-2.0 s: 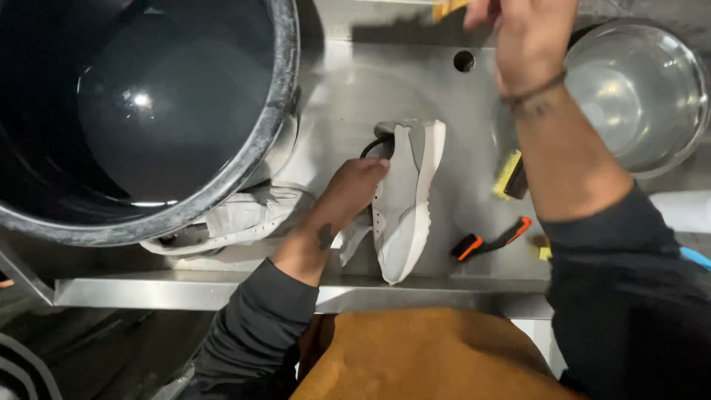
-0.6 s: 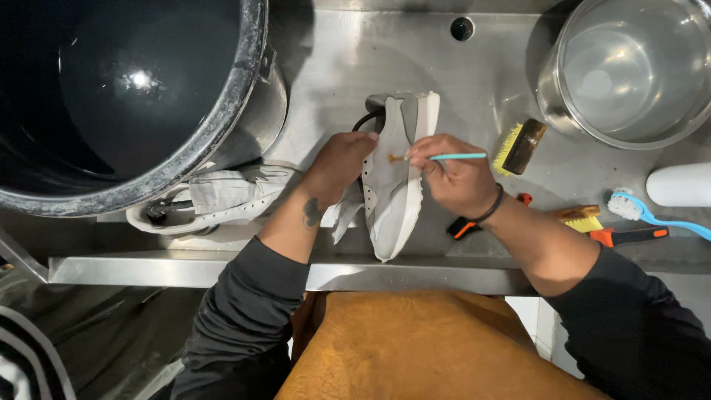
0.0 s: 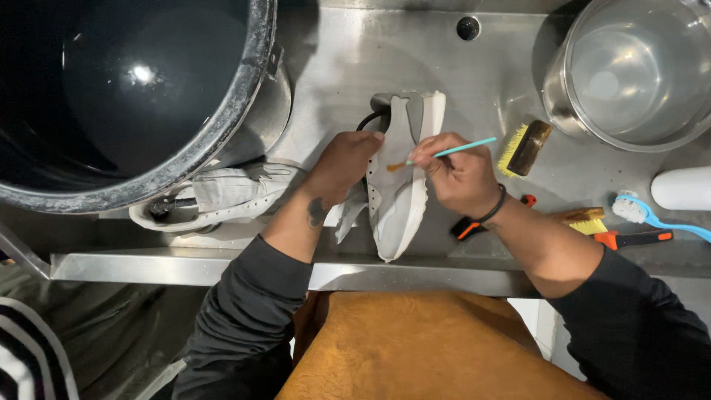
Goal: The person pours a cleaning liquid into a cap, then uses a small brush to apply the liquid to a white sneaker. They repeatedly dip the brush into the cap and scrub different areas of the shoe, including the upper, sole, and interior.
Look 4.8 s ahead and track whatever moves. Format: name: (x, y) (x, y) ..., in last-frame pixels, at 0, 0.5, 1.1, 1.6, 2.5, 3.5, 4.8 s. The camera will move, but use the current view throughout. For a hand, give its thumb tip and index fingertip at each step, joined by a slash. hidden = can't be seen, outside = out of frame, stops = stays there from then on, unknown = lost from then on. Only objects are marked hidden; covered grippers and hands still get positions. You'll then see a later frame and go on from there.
right hand: (411, 155)/(419, 156) (412, 151)/(416, 154) (409, 163)/(413, 164) (418, 149)/(421, 156) (422, 141)/(425, 147) (422, 142)/(424, 147) (413, 161)/(417, 162)

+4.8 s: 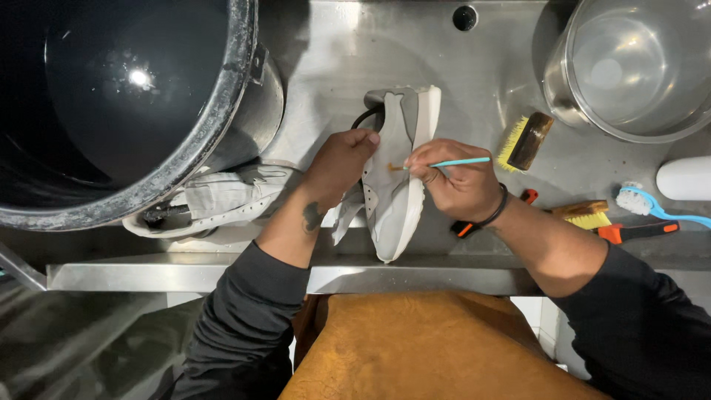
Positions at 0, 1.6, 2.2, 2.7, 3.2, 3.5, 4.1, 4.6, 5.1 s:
small teal-handled paintbrush: (440, 164) hidden hidden (443, 126) (442, 158) (445, 160) (447, 150) (448, 134) (448, 118)
left hand: (375, 133)/(380, 135) (387, 152)/(387, 144) (375, 141)/(381, 139) (375, 130)/(377, 130) (381, 130)/(383, 132) (376, 130)/(378, 133) (379, 130)/(382, 132) (378, 132)/(387, 126) (388, 160)/(391, 125)

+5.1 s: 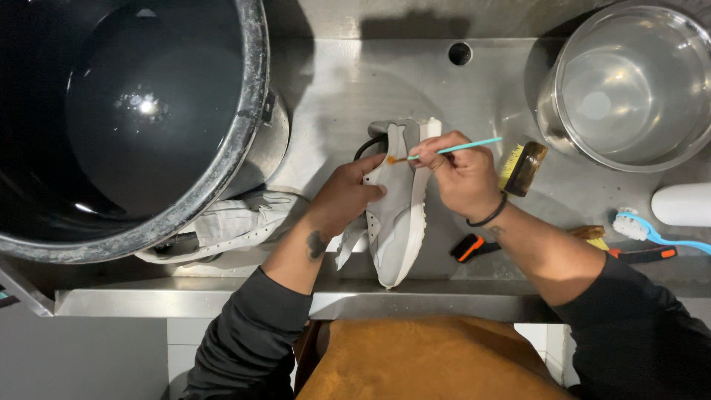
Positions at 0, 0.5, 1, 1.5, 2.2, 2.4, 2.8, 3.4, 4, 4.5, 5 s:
white and grey sneaker: (399, 202) (389, 190) (381, 205) (378, 209) stops
small teal-handled paintbrush: (444, 150) outside (453, 57) (458, 140) (461, 140) (441, 172) (450, 165) (439, 183) (412, 243) (409, 239) (415, 235)
left hand: (387, 188)/(390, 154) (362, 195)/(382, 162) (361, 199)/(388, 174) (367, 196)/(386, 168) (369, 198)/(385, 169) (368, 197)/(384, 169) (368, 195)/(385, 168) (372, 186)/(379, 174) (367, 174)/(375, 169) stops
right hand: (420, 143)/(424, 149) outside unknown

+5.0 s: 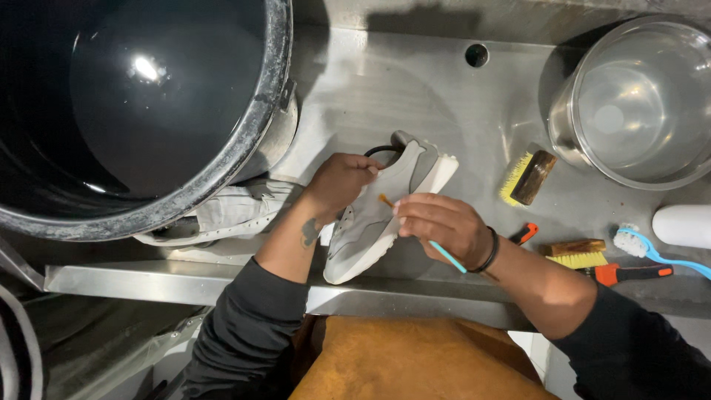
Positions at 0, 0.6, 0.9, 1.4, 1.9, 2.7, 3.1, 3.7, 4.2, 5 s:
white and grey sneaker: (383, 209) (420, 134) (452, 100) (449, 116) (455, 134) (451, 144) (450, 146) (445, 148) (446, 150) (446, 154)
small teal-handled paintbrush: (423, 234) (570, 168) (571, 178) (568, 179) (541, 145) (529, 149) (535, 146) (530, 143) (520, 139) (512, 157)
left hand: (380, 170)/(387, 166) (379, 117)/(383, 84) (395, 83)/(404, 43) (392, 98)/(403, 66) (403, 107)/(412, 76) (397, 107)/(405, 86) (398, 109)/(405, 91) (399, 111)/(404, 94) (401, 113)/(408, 95) (402, 116)/(415, 97)
right hand: (398, 226)/(400, 223) (571, 161)/(561, 168) (582, 176)/(562, 176) (576, 174)/(555, 174) (504, 131)/(511, 137) (485, 132)/(491, 138) (500, 129)/(498, 137) (494, 129)/(493, 136) (489, 128)/(487, 137) (475, 139)/(475, 141)

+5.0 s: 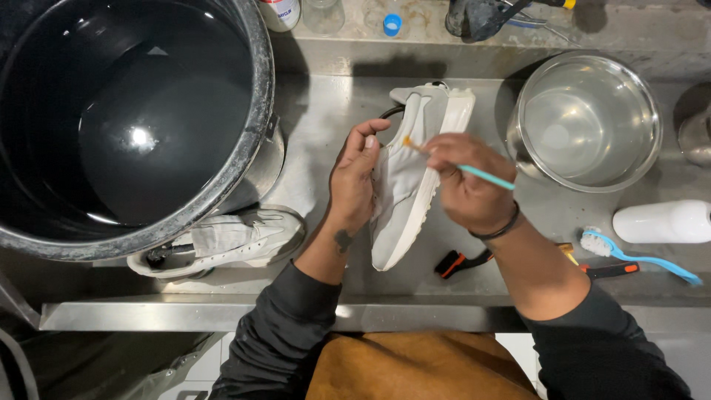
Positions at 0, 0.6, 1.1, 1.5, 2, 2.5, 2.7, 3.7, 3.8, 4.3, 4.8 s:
white and grey sneaker: (413, 173) (414, 180) (416, 180) (414, 180) (407, 185) (370, 186) stops
small teal-handled paintbrush: (460, 167) (473, 160) (489, 173) (467, 169) (518, 102) outside outside (419, 110) (416, 125) (407, 137) (414, 138)
left hand: (372, 143)/(382, 128) (377, 140)/(387, 120) (372, 142)/(381, 127) (370, 143)/(378, 130) (370, 141)/(380, 128) (348, 149)/(355, 136) (342, 150)/(347, 141) (350, 156)/(358, 147) stops
right hand: (429, 154)/(430, 156) (442, 151)/(442, 155) (448, 165)/(449, 166) (438, 160)/(438, 165) (481, 89)/(475, 102) outside outside (408, 105)/(409, 112) (406, 118)/(405, 125) (399, 131)/(398, 137) (399, 137)/(399, 145)

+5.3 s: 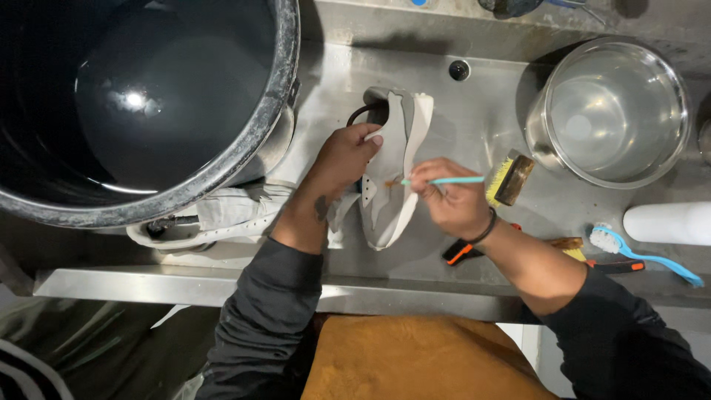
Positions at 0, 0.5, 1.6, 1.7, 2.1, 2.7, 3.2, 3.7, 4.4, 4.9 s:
white and grey sneaker: (392, 167) (397, 167) (402, 169) (402, 168) (406, 169) stops
small teal-handled paintbrush: (434, 181) (435, 200) (430, 198) (432, 194) (429, 194) (422, 195) (425, 192) (425, 195) (426, 192) (432, 190)
left hand: (378, 135)/(383, 128) (389, 137)/(392, 129) (394, 137)/(403, 126) (394, 138)/(404, 127) (399, 140)/(408, 128) (401, 141)/(413, 128) stops
right hand: (413, 178)/(411, 182) (408, 201)/(410, 204) (410, 198)/(413, 201) (412, 195)/(415, 198) (410, 194)/(412, 196) (406, 199)/(409, 198) (409, 193)/(412, 193) (408, 201)/(411, 202) (407, 194)/(410, 196) (411, 190)/(414, 194)

